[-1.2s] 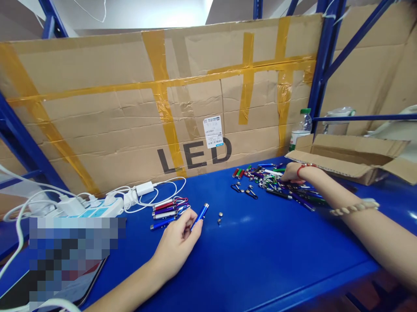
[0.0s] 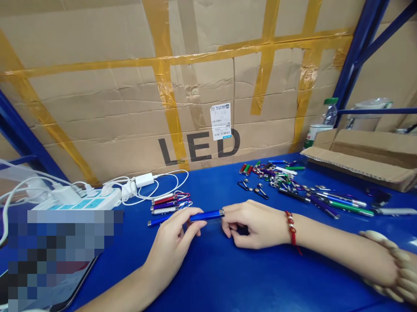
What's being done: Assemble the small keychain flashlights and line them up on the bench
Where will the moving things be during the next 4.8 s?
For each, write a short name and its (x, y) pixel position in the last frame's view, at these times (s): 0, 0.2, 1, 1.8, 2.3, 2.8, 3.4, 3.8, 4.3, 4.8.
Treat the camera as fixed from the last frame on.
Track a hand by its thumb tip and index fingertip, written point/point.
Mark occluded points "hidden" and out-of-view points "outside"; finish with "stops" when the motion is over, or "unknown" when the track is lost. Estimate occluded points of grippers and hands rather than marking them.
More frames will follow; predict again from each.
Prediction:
blue keychain flashlight body: (206, 215) (206, 217) (187, 229) (173, 217) (177, 220) (181, 222) (180, 233) (183, 221) (185, 221) (179, 219)
left hand: (203, 219)/(206, 216) (206, 220)/(206, 217) (196, 225)/(182, 239) (180, 216)/(179, 232) (185, 219)/(186, 235) (190, 223)/(193, 238) (191, 224)/(202, 241) (195, 212)/(201, 234) (195, 211)/(201, 232) (190, 209)/(198, 226)
right hand: (237, 235)/(230, 240) (233, 239)/(222, 237) (217, 254)/(195, 233) (218, 234)/(208, 232) (218, 233)/(210, 233) (218, 233)/(209, 233) (218, 236)/(206, 235) (218, 227)/(208, 225) (217, 228)/(208, 216) (218, 227)/(210, 223)

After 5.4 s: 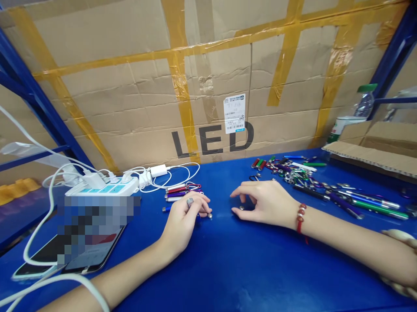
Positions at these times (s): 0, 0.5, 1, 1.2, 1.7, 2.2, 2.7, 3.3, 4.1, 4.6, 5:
blue keychain flashlight body: (191, 205) (195, 206) (201, 215) (201, 215) (201, 214) (201, 214) (201, 215) (201, 215) (208, 218) (212, 225) (213, 228)
silver button battery: (210, 216) hidden hidden hidden hidden (229, 214) (230, 213) (232, 212) (227, 211) (219, 220) hidden
left hand: (203, 195)/(210, 213) (206, 197)/(212, 216) (211, 207)/(213, 228) (211, 208)/(214, 228) (212, 207)/(213, 228) (212, 206)/(214, 229) (213, 206)/(214, 229) (214, 206)/(215, 228) (226, 220)/(222, 225) (234, 238)/(222, 235) (234, 243)/(227, 233)
right hand: (234, 208)/(232, 201) (227, 232)/(214, 225) (225, 230)/(222, 229) (224, 229)/(225, 228) (224, 222)/(223, 218) (226, 217)/(229, 215) (228, 213)/(232, 215) (237, 216)/(237, 210) (227, 208)/(227, 207) (224, 227)/(218, 223) (224, 232)/(217, 229)

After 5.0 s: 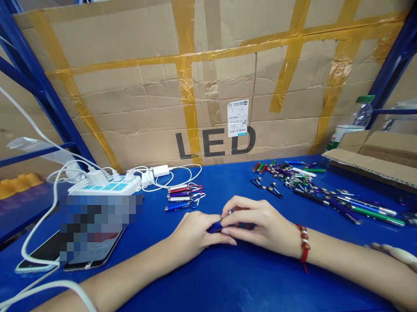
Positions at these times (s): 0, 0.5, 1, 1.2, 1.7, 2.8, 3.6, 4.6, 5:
blue keychain flashlight body: (214, 228) (212, 225) (213, 224) (212, 222) (209, 215) (218, 213) (220, 215) (220, 217) (203, 202)
silver button battery: (242, 212) (242, 212) hidden hidden hidden (226, 208) (227, 210) (228, 212) hidden
left hand: (236, 243)/(228, 233) (236, 237)/(219, 241) (236, 238)/(219, 240) (234, 236)/(221, 233) (229, 220)/(221, 215) (224, 217)/(225, 219) (225, 220)/(227, 219) (227, 221)/(229, 220) (213, 200)/(211, 206)
right hand: (227, 231)/(220, 228) (232, 209)/(228, 196) (241, 207)/(239, 207) (239, 209)/(230, 210) (232, 212)/(222, 208) (231, 211)/(228, 211) (232, 215)/(230, 217) (231, 217)/(231, 219) (233, 213)/(228, 211)

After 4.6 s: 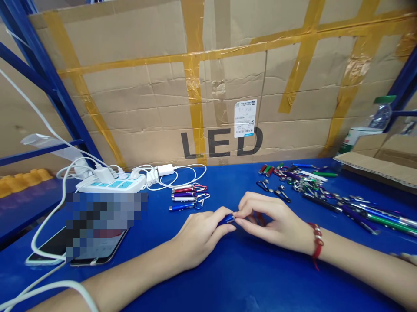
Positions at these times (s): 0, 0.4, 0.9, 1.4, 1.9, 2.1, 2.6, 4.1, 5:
blue keychain flashlight body: (226, 219) (209, 203) (212, 203) (208, 202) (214, 206) (219, 210) (221, 215) (217, 209) (220, 215)
silver button battery: (234, 216) (234, 216) (231, 219) (232, 213) (234, 208) (234, 206) (233, 210) hidden hidden
left hand: (233, 224)/(235, 223) (218, 202)/(217, 208) (218, 203)/(223, 205) (218, 204)/(218, 200) (220, 205)/(221, 206) (224, 210)/(224, 201) (229, 218)/(229, 208) (221, 211)/(229, 202) (228, 218)/(229, 205)
right hand: (238, 221)/(238, 223) (240, 216)/(234, 214) (236, 223)/(230, 222) (238, 218)/(240, 215) (240, 211)/(237, 212) (235, 208)/(232, 207) (237, 215)/(233, 212) (264, 182)/(260, 180) (239, 215)/(233, 212)

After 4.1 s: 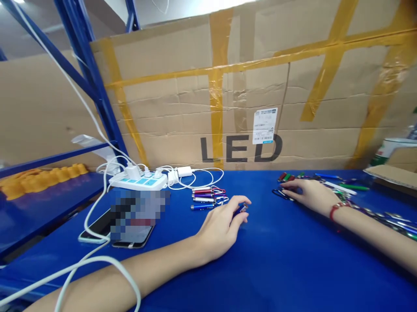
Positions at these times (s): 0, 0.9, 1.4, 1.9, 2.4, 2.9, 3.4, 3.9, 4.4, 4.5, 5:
blue keychain flashlight body: (240, 210) (242, 216) (244, 220) (246, 222) (245, 221) (246, 221) (247, 219) (244, 214) (250, 219) (252, 221) (249, 218)
left hand: (244, 212)/(252, 204) (251, 220)/(251, 207) (254, 225)/(256, 214) (254, 227)/(257, 216) (254, 225)/(256, 216) (253, 225)/(257, 217) (251, 223)/(257, 217) (246, 215)/(252, 210) (250, 221)/(259, 218) (252, 222)/(261, 220) (250, 219)/(261, 217)
right hand: (284, 189)/(280, 187) (260, 218)/(253, 215) (261, 217)/(250, 214) unknown

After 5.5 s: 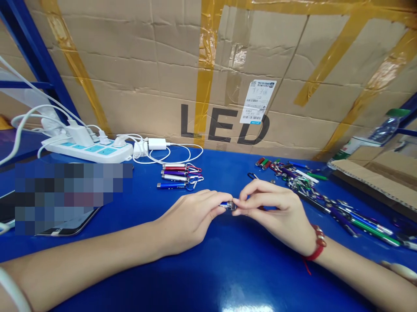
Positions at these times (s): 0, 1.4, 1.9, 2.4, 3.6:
blue keychain flashlight body: (224, 205) (223, 207) (218, 198) (222, 206) (216, 203)
small flashlight end cap: (233, 206) (229, 208) (226, 197) (230, 207) (228, 203)
left hand: (222, 207)/(234, 205) (220, 208)/(237, 204) (219, 199)/(229, 197) (223, 207)/(233, 210) (222, 206)/(230, 200)
right hand: (235, 208)/(234, 213) (226, 209)/(241, 217) (230, 203)/(227, 196) (231, 209)/(233, 215) (227, 209)/(232, 207)

